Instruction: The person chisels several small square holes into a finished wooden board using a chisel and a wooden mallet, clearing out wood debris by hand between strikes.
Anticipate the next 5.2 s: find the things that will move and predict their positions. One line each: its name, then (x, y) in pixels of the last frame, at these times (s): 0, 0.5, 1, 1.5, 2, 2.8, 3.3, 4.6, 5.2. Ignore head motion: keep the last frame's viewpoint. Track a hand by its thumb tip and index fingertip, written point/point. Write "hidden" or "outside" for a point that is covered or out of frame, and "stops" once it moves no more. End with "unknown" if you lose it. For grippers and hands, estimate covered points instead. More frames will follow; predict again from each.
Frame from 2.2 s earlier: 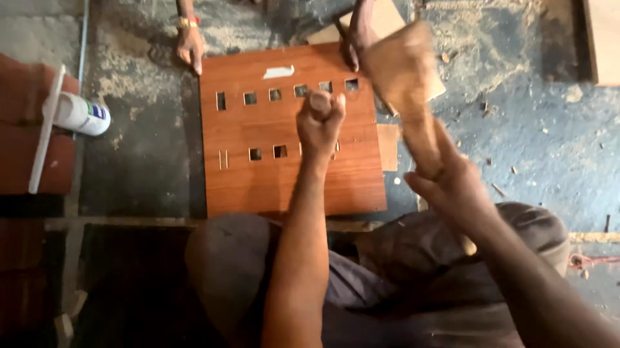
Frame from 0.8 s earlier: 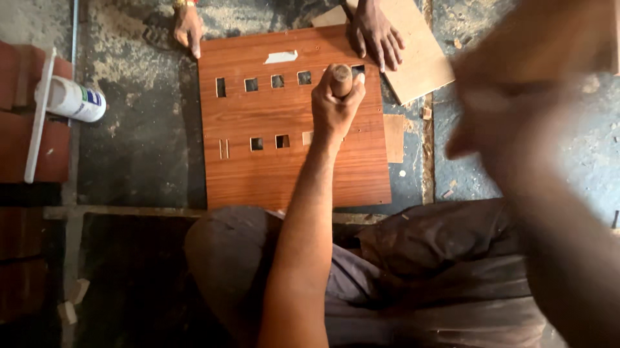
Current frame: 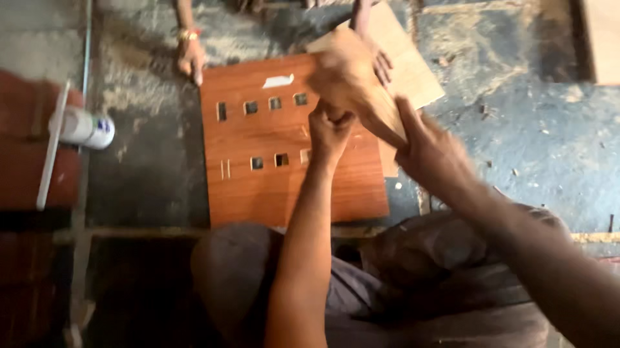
wooden mallet: (376, 106) (448, 156) (452, 172) (452, 172) (451, 163) (450, 161) (544, 177) (424, 182) (431, 179)
chisel with wooden handle and blue collar: (334, 114) (340, 113) (301, 100) (320, 113) (348, 107) (357, 133) (349, 126) (332, 128) (353, 126)
left hand: (351, 115)/(341, 112) (363, 105)/(352, 119) (321, 84)/(313, 98) (341, 92)/(332, 100) (373, 101)/(356, 92) (376, 125)/(362, 132) (372, 126)/(356, 131) (355, 125)/(343, 132) (372, 126)/(360, 128)
right hand: (406, 160)/(409, 107) (448, 187)/(466, 155) (375, 217)/(389, 182) (375, 215)/(387, 181) (432, 194)/(456, 158) (441, 186)/(460, 154) (444, 175)/(491, 119) (421, 196)/(418, 195) (425, 191)/(422, 191)

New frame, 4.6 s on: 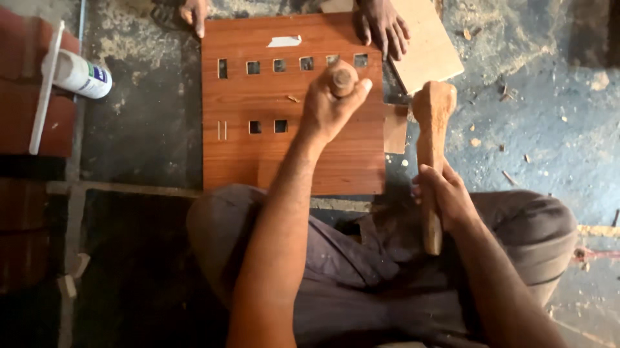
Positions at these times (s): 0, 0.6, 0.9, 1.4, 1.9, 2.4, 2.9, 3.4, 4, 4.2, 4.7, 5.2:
wooden mallet: (431, 155) (438, 152) (441, 147) (556, 186) (383, 92) (453, 102) (464, 101) (562, 116) (435, 107) (446, 115) (454, 117) (495, 118)
chisel with wooden handle and blue collar: (340, 85) (364, 85) (363, 82) (358, 81) (349, 79) (340, 76) (365, 78) (361, 78) (307, 89) (326, 73) (347, 69) (354, 79)
left hand: (366, 83)/(352, 91) (384, 86)/(371, 88) (382, 86)/(371, 87) (377, 90)/(367, 89) (367, 90)/(358, 89) (363, 65)/(350, 80) (390, 78)/(375, 79) (384, 83)/(370, 87) (305, 58)/(304, 74) (330, 45)/(328, 54) (365, 68)/(359, 60) (379, 74)/(365, 79)
right hand: (426, 168)/(423, 167) (431, 163)/(428, 163) (432, 164)/(429, 164) (400, 130)/(411, 100) (397, 142)/(407, 91) (424, 178)/(470, 117) (429, 177)/(470, 116) (489, 157)/(528, 110) (417, 175)/(457, 115) (427, 187)/(468, 129) (433, 191)/(474, 134) (453, 196)/(478, 157)

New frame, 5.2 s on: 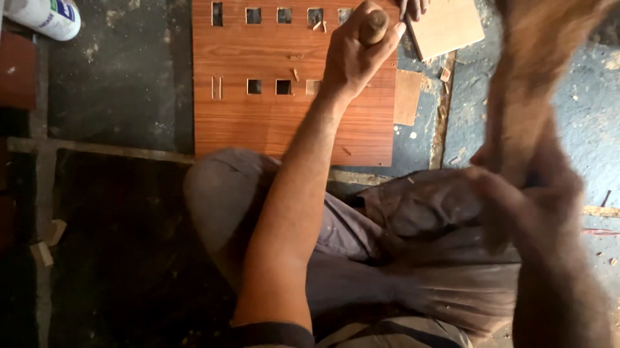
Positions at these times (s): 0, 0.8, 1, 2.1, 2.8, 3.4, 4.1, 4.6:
wooden mallet: (528, 87) (473, 69) (514, 66) (494, 80) (552, 81) (448, 45) (499, 62) (499, 66)
chisel with wooden handle and blue collar: (370, 34) (354, 35) (356, 39) (337, 37) (349, 41) (365, 24) (342, 5) (349, 13)
left hand: (400, 29)/(383, 34) (380, 30)/(366, 41) (384, 32)/(370, 43) (360, 7)/(343, 17) (377, 28)/(364, 34) (387, 35)/(378, 10) outside (381, 5)/(363, 18)
right hand: (479, 171)/(512, 129) (443, 142)/(513, 60) (466, 141)/(536, 71) (456, 162)/(508, 101) (480, 155)/(519, 114) (429, 131)/(485, 49) (462, 141)/(524, 63) (461, 139)/(503, 74)

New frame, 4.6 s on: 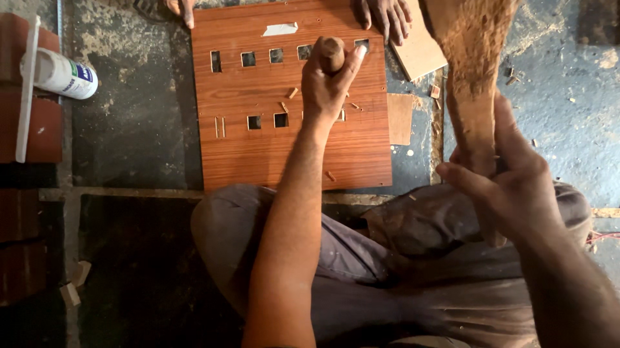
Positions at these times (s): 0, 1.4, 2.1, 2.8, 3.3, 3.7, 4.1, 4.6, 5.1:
wooden mallet: (473, 97) (464, 78) (461, 109) (465, 128) (464, 124) (460, 122) (459, 123) (459, 123) (356, 90)
chisel with wooden handle and blue collar: (331, 60) (331, 61) (314, 59) (308, 47) (332, 70) (312, 90) (295, 89) (306, 92) hidden
left hand: (360, 50)/(345, 63) (363, 52)/(348, 61) (339, 22)/(329, 35) (334, 29)/(319, 25) (348, 51)/(337, 52) (315, 54)/(310, 67) (282, 51)/(281, 67) (312, 59)/(303, 74) (355, 74)/(337, 72)
right hand: (447, 167)/(479, 104) (429, 137)/(514, 40) (465, 159)/(481, 109) (454, 163)/(462, 126) (453, 160)/(462, 123) (452, 164)/(464, 121) (453, 164)/(465, 120) (452, 164)/(468, 116) (394, 141)/(383, 85)

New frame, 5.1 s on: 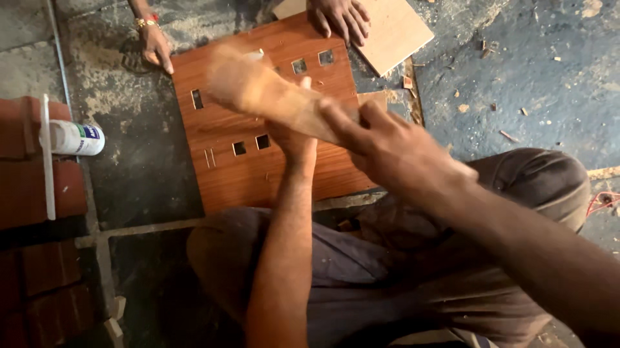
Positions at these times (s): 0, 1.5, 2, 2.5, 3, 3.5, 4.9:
wooden mallet: (295, 108) (426, 105) (334, 98) (396, 90) (334, 93) (391, 80) (394, 91)
chisel with wooden handle and blue collar: hidden (298, 90) (294, 90) (290, 91) (285, 91) (280, 91) (277, 95)
left hand: (310, 90)/(293, 91) (322, 74)/(311, 84) (316, 81)/(310, 75) (313, 74)/(302, 90) (324, 92)/(320, 97) (296, 70)/(291, 83) (296, 73)/(288, 91)
right hand: (345, 145)/(316, 100) (400, 170)/(429, 100) (355, 157)/(346, 94) (385, 159)/(416, 79) (360, 157)/(350, 94) (383, 162)/(415, 80) (387, 174)/(418, 92)

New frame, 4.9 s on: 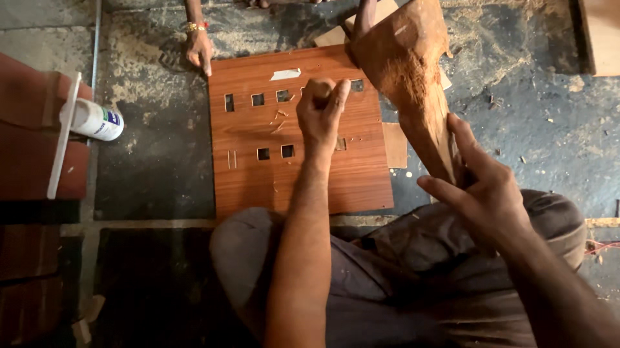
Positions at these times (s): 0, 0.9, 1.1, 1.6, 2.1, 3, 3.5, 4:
wooden mallet: (424, 116) (377, 107) (385, 114) (439, 134) (423, 129) (458, 152) (480, 167) (480, 167)
chisel with wooden handle and blue collar: (322, 100) hidden hidden (332, 96) (334, 105) (340, 126) (415, 145) (422, 140)
reddish-brown wooden board with square holes: (298, 132) (298, 132) (298, 132) (298, 132) (298, 132) (298, 132) (298, 132) (312, 125)
left hand: (345, 83)/(333, 98) (369, 98)/(347, 91) (366, 94)/(347, 68) (361, 80)/(344, 89) (357, 93)/(349, 102) (339, 79)/(339, 106) (348, 136)/(324, 128) (323, 134)/(307, 130)
right hand: (422, 185)/(459, 115) (403, 174)/(410, 112) (410, 184)/(422, 122) (436, 194)/(465, 140) (424, 200)/(464, 126) (455, 188)/(470, 145) (403, 171)/(402, 167) (375, 181)/(375, 162)

